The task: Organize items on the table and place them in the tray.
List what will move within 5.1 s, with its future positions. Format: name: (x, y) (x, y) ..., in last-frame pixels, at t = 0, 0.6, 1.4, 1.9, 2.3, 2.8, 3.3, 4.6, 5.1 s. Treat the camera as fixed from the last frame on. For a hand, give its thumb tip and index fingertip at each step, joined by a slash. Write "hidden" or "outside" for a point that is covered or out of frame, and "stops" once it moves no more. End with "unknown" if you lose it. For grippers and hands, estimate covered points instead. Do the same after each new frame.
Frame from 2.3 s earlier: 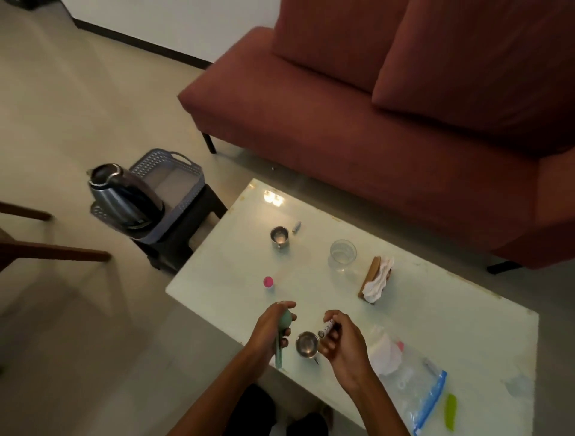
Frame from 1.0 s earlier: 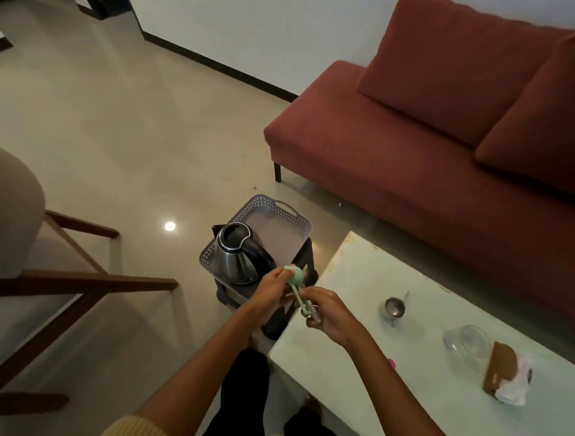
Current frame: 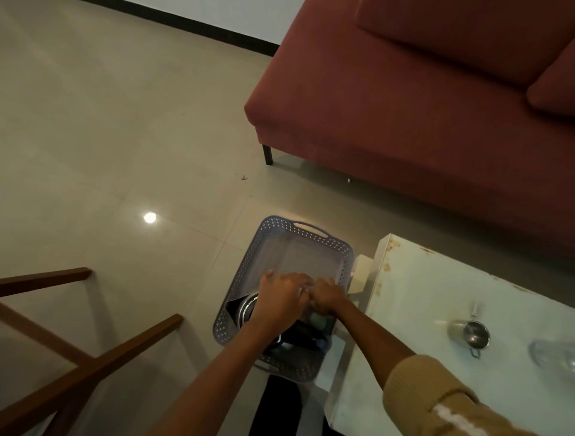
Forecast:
left hand: (307, 285)/(315, 280) (305, 284)/(315, 277) (327, 294)/(337, 289) (483, 361)/(486, 359) (501, 327)/(491, 309) (485, 313)/(480, 297) (563, 387)/(564, 389) outside outside
right hand: (311, 303)/(309, 293) (329, 294)/(319, 282) (354, 294)/(348, 298) (495, 425)/(488, 416) (552, 424)/(551, 421) (552, 424)/(562, 423) outside outside outside

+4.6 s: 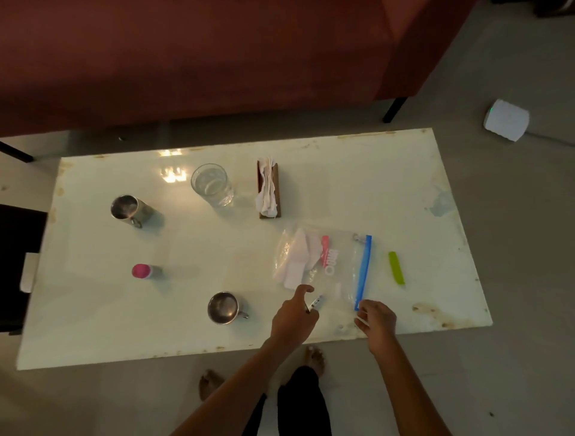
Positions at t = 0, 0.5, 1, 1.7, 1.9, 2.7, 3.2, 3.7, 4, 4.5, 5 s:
small white battery: hidden hidden hidden hidden hidden hidden hidden (76, 351) outside outside outside
clear zip bag with blue seal: (323, 263) (307, 249) (270, 261) (280, 268) (289, 274) (294, 282) stops
left hand: (313, 308)/(313, 288) (288, 293)/(273, 260) (291, 303)/(282, 276) (244, 251)/(234, 230) (252, 263)/(248, 246) (267, 216)/(258, 202) (238, 221)/(244, 211) (44, 330)/(61, 299) outside outside outside
right hand: (358, 305)/(359, 307) (339, 278)/(342, 277) (333, 296)/(330, 289) (378, 254)/(371, 252) (365, 246)/(366, 235) (280, 179)/(280, 190) (276, 209)/(274, 212) (106, 330)/(91, 331) outside outside outside

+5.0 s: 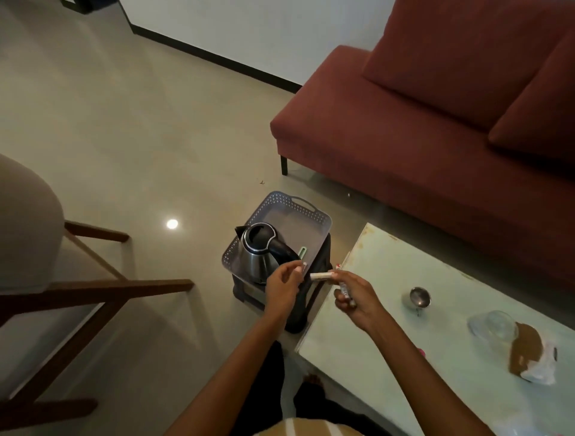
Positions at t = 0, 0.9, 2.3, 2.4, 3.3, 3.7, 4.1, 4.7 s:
left hand: (301, 268)/(306, 263) (277, 228)/(284, 233) (285, 223)/(293, 228) (285, 222)/(292, 226) (286, 224)/(294, 228) (286, 227)/(293, 229) (302, 222)/(307, 233) (394, 345)/(398, 347)
right hand: (330, 277)/(326, 275) (315, 251)/(311, 252) (310, 243)/(309, 243) (310, 237)/(312, 236) (314, 241)/(312, 239) (315, 244)/(313, 245) (317, 237)/(313, 238) (408, 353)/(398, 347)

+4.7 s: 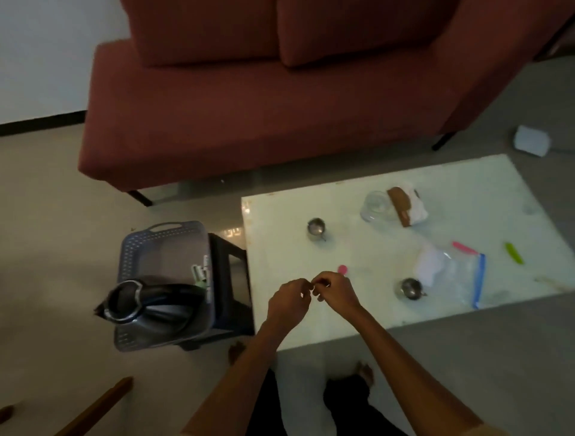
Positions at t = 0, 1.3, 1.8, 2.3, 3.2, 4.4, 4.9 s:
pink bag clip: (464, 248) (464, 248) (464, 248) (464, 248) (457, 246) (484, 256) (343, 335)
lime green bag clip: (514, 253) (514, 253) (513, 252) (479, 251) (439, 260) (466, 272) (340, 348)
left hand: (306, 290)/(311, 287) (482, 274)/(482, 274) (487, 263)/(487, 264) (487, 248)/(491, 256) (443, 260)/(449, 262) (469, 255)/(471, 256) (338, 328)/(350, 322)
right hand: (320, 286)/(311, 288) (526, 267)/(524, 271) (517, 264)/(521, 259) (484, 261)/(488, 262) (461, 244)/(462, 248) (483, 251)/(478, 249) (343, 337)/(342, 323)

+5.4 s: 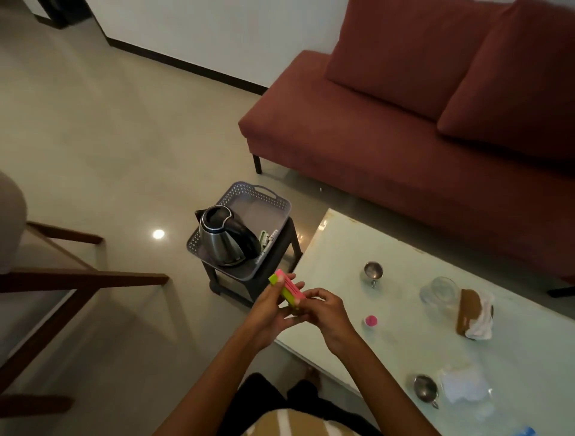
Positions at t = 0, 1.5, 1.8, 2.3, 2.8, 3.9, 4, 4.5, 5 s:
pink bag clip: (290, 286) (269, 226) stops
lime green bag clip: (284, 291) (273, 229) stops
small bottle with pink cap: (370, 321) (370, 321) (370, 321) (370, 321) (370, 321) (373, 327) (368, 324) (307, 282) (285, 207)
left hand: (283, 276)/(298, 276) (242, 186)/(249, 184) (246, 188)/(252, 185) (279, 206)/(285, 205) (379, 303)/(382, 307) (376, 326)/(377, 324) (372, 326)/(374, 318) (314, 288)/(309, 262) (281, 236)/(278, 224)
right hand: (294, 299)/(297, 299) (271, 214)/(271, 218) (271, 215)/(273, 217) (291, 227)/(287, 227) (379, 326)/(372, 325) (388, 343)/(383, 340) (381, 334)/(378, 329) (299, 282)/(306, 277) (283, 209)/(288, 205)

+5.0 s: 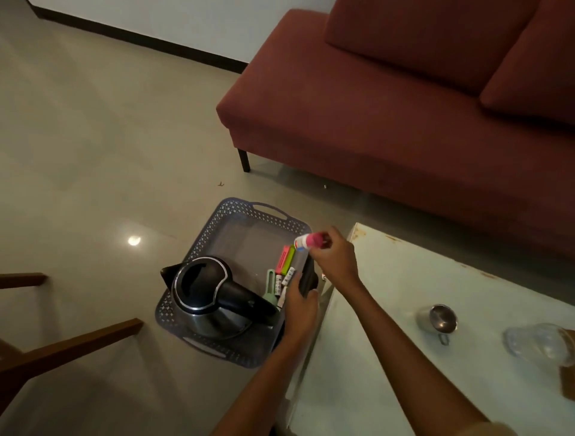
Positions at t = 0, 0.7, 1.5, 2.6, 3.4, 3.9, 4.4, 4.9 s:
small bottle with pink cap: (311, 241) (293, 235) stops
steel cup with handle: outside outside outside outside (446, 358) (359, 307) (283, 222) (221, 214)
steel cup with handle: (439, 319) (439, 319) (439, 319) (439, 319) (439, 319) (433, 312) (314, 220) (258, 229)
left hand: (312, 292)/(302, 268) (299, 279)/(293, 263) (448, 374)/(462, 370) outside (469, 387)/(446, 341) (384, 326)/(351, 291) (309, 239)/(281, 207) (237, 231)/(218, 201)
right hand: (308, 245)/(315, 238) (296, 233)/(294, 228) (460, 375)/(455, 365) outside (475, 347)/(472, 342) (424, 321)/(436, 301) (303, 240)/(313, 208) (255, 238)/(262, 219)

